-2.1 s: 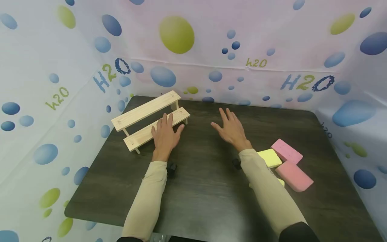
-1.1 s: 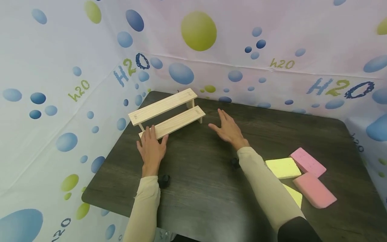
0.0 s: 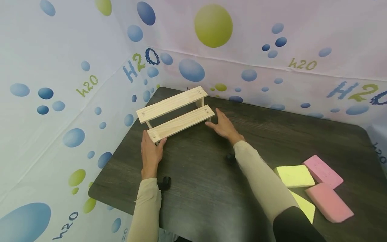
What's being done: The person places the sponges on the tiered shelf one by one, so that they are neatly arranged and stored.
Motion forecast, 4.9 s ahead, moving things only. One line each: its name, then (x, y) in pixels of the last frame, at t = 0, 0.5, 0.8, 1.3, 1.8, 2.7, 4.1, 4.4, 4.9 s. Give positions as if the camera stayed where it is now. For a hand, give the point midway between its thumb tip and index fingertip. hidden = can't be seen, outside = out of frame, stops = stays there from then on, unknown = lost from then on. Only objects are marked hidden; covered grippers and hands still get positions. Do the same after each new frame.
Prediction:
two-tier wooden shelf: (180, 122) (179, 121) (179, 121) (181, 121) (185, 122) (196, 124) (209, 126) (213, 128) (218, 129)
left hand: (153, 134) (153, 134) (154, 134) (156, 133) (160, 132) (169, 132) (181, 130) (183, 130) (189, 130)
right hand: (211, 115) (207, 114) (206, 114) (207, 114) (213, 116) (224, 121) (239, 128) (242, 130) (248, 134)

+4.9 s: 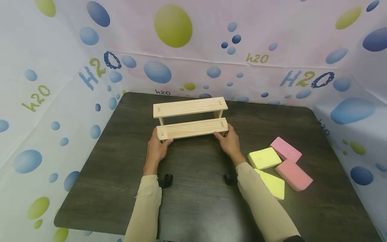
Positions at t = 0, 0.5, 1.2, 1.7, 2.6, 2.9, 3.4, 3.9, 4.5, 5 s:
two-tier wooden shelf: (192, 126) (199, 128) (208, 128) (213, 129) stops
left hand: (163, 132) (170, 131) (180, 129) (184, 129) (185, 129) unknown
right hand: (221, 127) (228, 130) (237, 134) (241, 136) (248, 137) (253, 142) (264, 164) (272, 177) (273, 183) (274, 187)

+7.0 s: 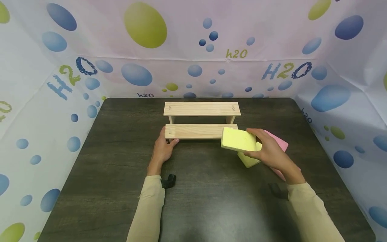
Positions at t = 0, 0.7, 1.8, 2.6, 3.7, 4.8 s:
yellow sponge: (239, 140) (218, 118) (190, 104) (182, 104) stops
right hand: (246, 142) (225, 119) (195, 105) (187, 104) (188, 105) (197, 106)

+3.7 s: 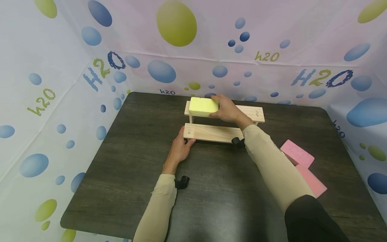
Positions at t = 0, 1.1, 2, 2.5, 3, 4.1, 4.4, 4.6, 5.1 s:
right hand: (209, 106) (219, 108) (244, 124) (255, 132) (266, 140) (291, 161) (301, 169) (306, 174) (314, 184)

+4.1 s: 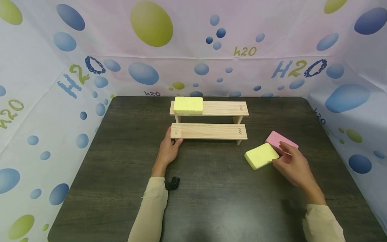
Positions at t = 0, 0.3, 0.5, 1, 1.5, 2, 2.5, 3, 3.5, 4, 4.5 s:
salmon-pink sponge: (285, 159) (285, 159) (285, 159) (285, 159) (285, 159) (295, 170) (297, 167) (283, 146) (272, 136) (262, 127) (251, 115)
right hand: (277, 151) (286, 158) (292, 162) (299, 171) (304, 176) (301, 175) (305, 172) (290, 152) (281, 142) (271, 132) (261, 120)

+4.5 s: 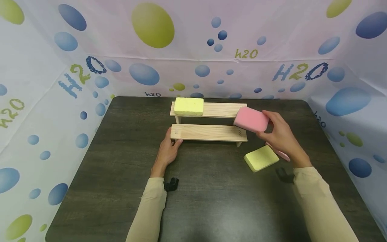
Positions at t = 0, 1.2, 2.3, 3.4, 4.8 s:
salmon-pink sponge: (252, 119) (237, 106) (229, 106) stops
right hand: (261, 123) (245, 107) (237, 105) (240, 105) (264, 131)

